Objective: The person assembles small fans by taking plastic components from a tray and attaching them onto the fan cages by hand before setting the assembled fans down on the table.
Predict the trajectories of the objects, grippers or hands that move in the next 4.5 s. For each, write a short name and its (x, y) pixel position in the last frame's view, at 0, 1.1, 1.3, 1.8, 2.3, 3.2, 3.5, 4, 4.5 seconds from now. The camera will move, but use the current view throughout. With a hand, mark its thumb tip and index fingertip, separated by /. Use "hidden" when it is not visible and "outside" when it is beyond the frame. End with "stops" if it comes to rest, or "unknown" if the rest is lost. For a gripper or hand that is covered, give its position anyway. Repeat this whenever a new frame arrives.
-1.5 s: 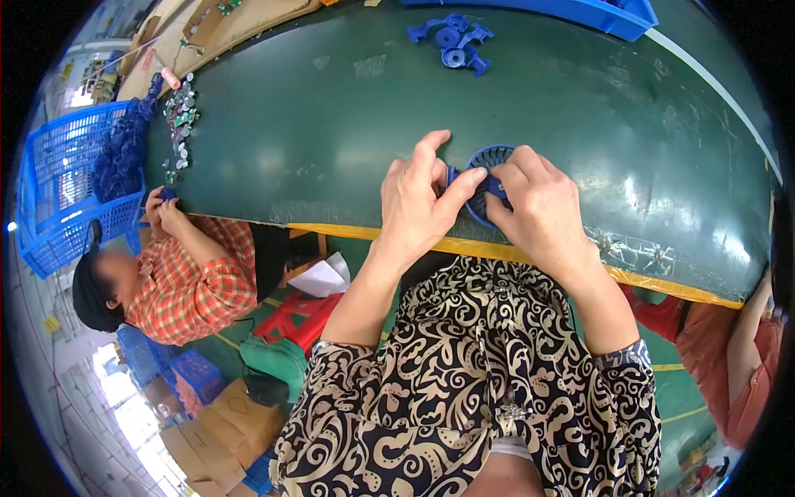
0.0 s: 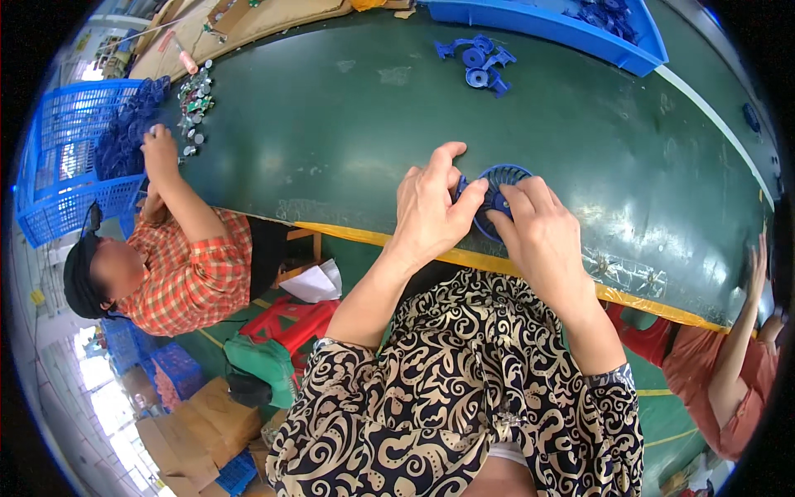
blue round fan cage: (506, 203) (503, 201) (540, 203) (715, 240) (715, 240) hidden hidden hidden hidden
blue round fan cage: hidden (235, 118) (235, 118) (235, 118) (241, 126) (507, 186) (493, 186) (510, 196) (528, 206)
blue plastic bracket: (487, 80) (487, 80) (487, 80) (487, 80) (512, 87) (610, 152) (612, 155) (611, 157) (513, 206)
left hand: (480, 183)/(462, 149) (488, 188)/(460, 146) (481, 187)/(463, 143) (295, 133)/(278, 116) (272, 139)/(260, 125) (460, 234)/(482, 154) (429, 190)/(430, 153) (444, 201)/(443, 195) (463, 199)/(465, 197)
right hand: (497, 215)/(505, 192) (498, 219)/(509, 189) (523, 245)/(543, 191) (599, 134)/(606, 120) (533, 83)/(516, 69) (610, 150)/(626, 128) (612, 152)/(622, 134) (611, 157)/(620, 140) (522, 220)/(538, 193)

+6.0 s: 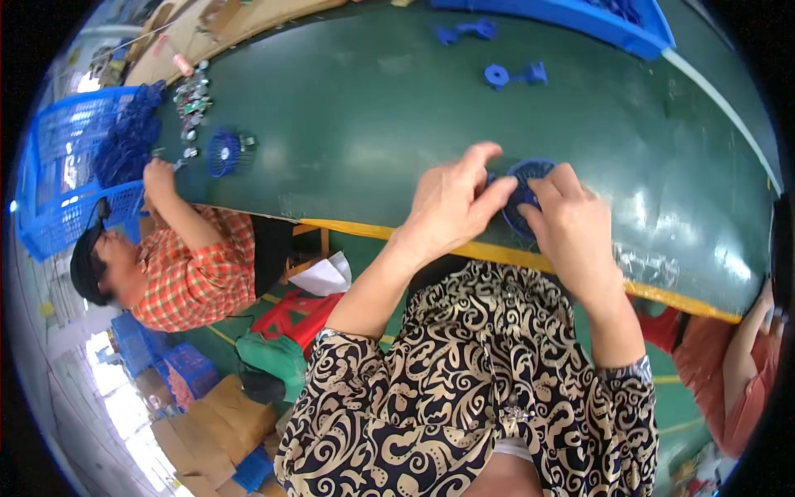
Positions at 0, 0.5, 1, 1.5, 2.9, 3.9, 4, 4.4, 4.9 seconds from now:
blue round fan cage: (534, 199) (671, 215) (687, 222) hidden hidden hidden hidden hidden hidden
blue round fan cage: (225, 153) (225, 153) (345, 133) (475, 169) (492, 203) stops
blue plastic bracket: (517, 191) (664, 201) (686, 209) hidden hidden hidden hidden hidden hidden
blue plastic bracket: (514, 76) (514, 76) (514, 76) (578, 150) (582, 171) (471, 201) stops
left hand: (505, 182)/(490, 146) (261, 130)/(237, 125) (368, 157)/(343, 152) (460, 212)/(450, 125) (435, 192)/(435, 189) (460, 194)/(444, 167) (461, 191)/(446, 156) (467, 197)/(446, 167) (477, 214)/(450, 164)
right hand: (531, 210)/(534, 187) (674, 220)/(685, 206) (524, 98)/(520, 74) (570, 135)/(574, 114) (590, 186)/(597, 161) (488, 220)/(494, 201) (493, 216)/(497, 197) (494, 216)/(495, 196) (499, 219)/(497, 196)

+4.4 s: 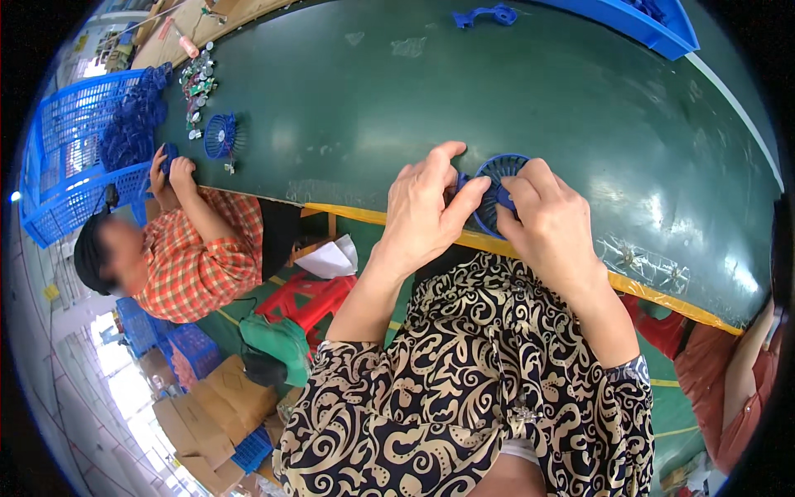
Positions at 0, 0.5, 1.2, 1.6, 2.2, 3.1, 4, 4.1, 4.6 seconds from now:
blue round fan cage: (507, 195) (508, 196) (510, 198) (516, 193) (746, 231) stops
blue plastic bracket: (489, 191) (485, 190) (492, 192) (495, 184) (635, 195) (748, 223) stops
bunch of blue plastic brackets: hidden hidden hidden hidden outside outside outside outside (578, 47)
left hand: (480, 184)/(459, 152) (489, 203)/(463, 149) (481, 183)/(458, 143) (452, 146)/(454, 133) (472, 70)/(475, 42) outside unknown
right hand: (508, 206)/(510, 185) (512, 210)/(511, 185) (512, 214)/(514, 188) (500, 228)/(517, 182) (713, 174)/(733, 158) outside unknown

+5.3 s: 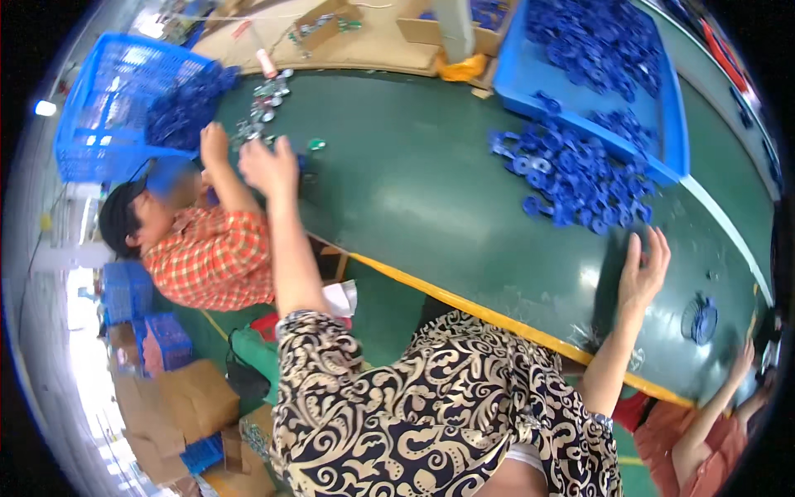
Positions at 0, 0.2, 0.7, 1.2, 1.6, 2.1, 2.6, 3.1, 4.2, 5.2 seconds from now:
blue round fan cage: (293, 165) (285, 177) (466, 237) (467, 239) (453, 228) (539, 284) (563, 283) (548, 271) (548, 282) (567, 290)
blue round fan cage: (282, 182) (283, 183) (452, 238) (451, 238) (437, 231) (433, 225) stops
blue plastic bracket: hidden hidden hidden (583, 212) (597, 215) (623, 235) (616, 248) (628, 251) (534, 278) (553, 285)
left hand: (275, 142)/(252, 142) (277, 163)/(264, 158) (462, 240)/(440, 185) (461, 255)/(423, 188) (441, 255)/(404, 189) (489, 294)/(494, 225) (498, 287)/(524, 236) (505, 263)/(519, 229) (500, 271)/(501, 267) (512, 270)/(512, 239)
right hand: (632, 234)/(646, 223) (620, 238)/(635, 227) (607, 232)/(619, 221) (587, 215)/(596, 199) (604, 212)/(611, 201) (620, 245)/(623, 243) (609, 253)/(623, 249) (628, 258)/(637, 248) (538, 290)/(550, 271) (546, 316)/(568, 285)

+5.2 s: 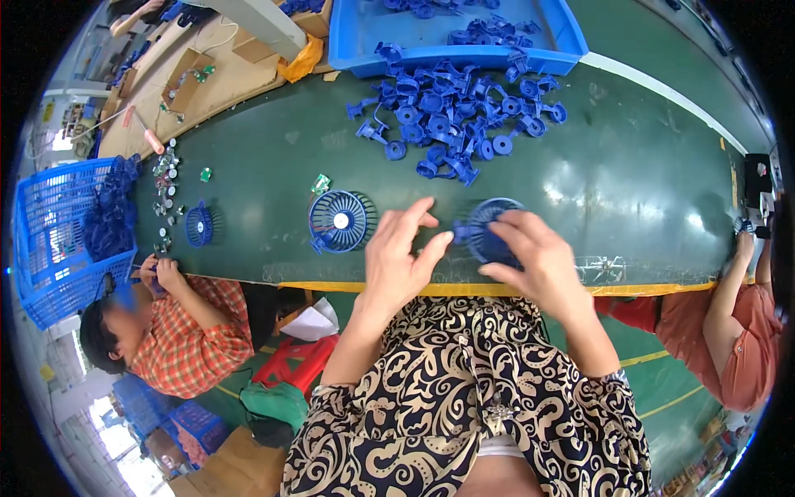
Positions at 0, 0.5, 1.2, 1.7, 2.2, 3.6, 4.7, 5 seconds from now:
blue round fan cage: (499, 232) (650, 201) hidden hidden hidden hidden hidden hidden
blue round fan cage: (339, 221) (392, 224) (424, 227) (424, 226) (424, 228) (436, 238) (538, 220) (642, 201)
blue plastic bracket: (481, 232) (652, 190) hidden hidden hidden hidden hidden hidden
blue plastic bracket: (511, 139) (511, 139) (524, 177) (532, 198) (531, 197) (421, 241) (521, 216) (638, 191)
left hand: (437, 233)/(423, 201) (414, 264)/(406, 243) (395, 255)/(395, 201) (387, 251)/(376, 215) (376, 244)/(382, 223) (398, 239)/(394, 237) (272, 193)/(248, 182) (184, 213)/(173, 217)
right hand: (494, 266)/(506, 224) (523, 171)/(529, 149) (524, 185)/(531, 180) (531, 204)/(539, 196) (535, 208)/(542, 186) (444, 249)/(442, 232) (544, 229)/(550, 209) (634, 210)/(642, 200)

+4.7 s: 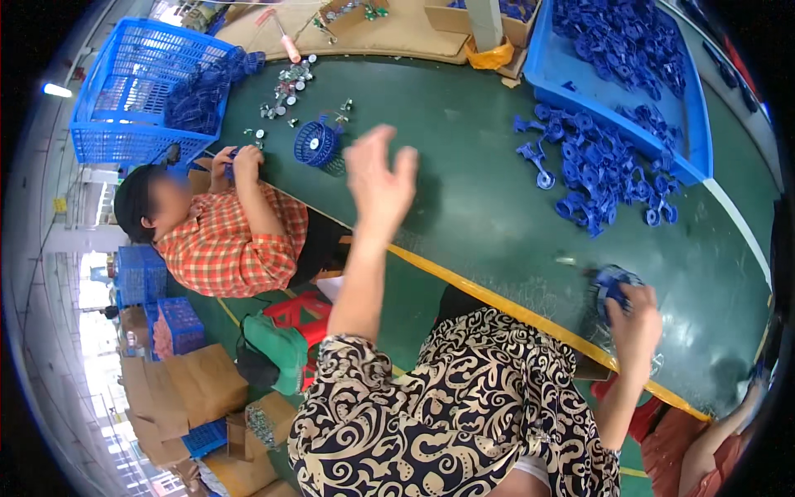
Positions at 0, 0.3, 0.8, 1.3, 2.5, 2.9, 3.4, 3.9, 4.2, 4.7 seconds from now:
blue round fan cage: (619, 293) (695, 316) (702, 322) hidden hidden hidden hidden hidden hidden hidden
blue round fan cage: (316, 144) (312, 147) (458, 191) (466, 202) (568, 283) (565, 287) (556, 290) stops
blue round fan cage: (324, 148) (321, 152) (466, 199) (469, 212) (480, 200) stops
blue plastic bracket: (609, 283) (696, 306) (708, 313) hidden hidden hidden hidden hidden hidden hidden
blue plastic bracket: hidden hidden (655, 214) (654, 217) (629, 276) (621, 281) (549, 282) stops
left hand: (411, 155)/(394, 133) (294, 129)/(281, 127) (431, 235)/(434, 216) (478, 235)/(435, 169) (524, 285)/(533, 248) (530, 278)/(530, 267) (523, 272)/(521, 269) (524, 273)/(523, 267) (521, 269)/(521, 267) (541, 270)/(535, 239)
right hand: (616, 304)/(628, 289) (685, 321)/(694, 316) (654, 223)/(663, 223) (649, 229)/(650, 227) (629, 283)/(635, 272) (621, 293)/(634, 280) (556, 297)/(570, 281) (557, 291)/(572, 276) (552, 299)/(564, 280) (549, 299)/(561, 282)

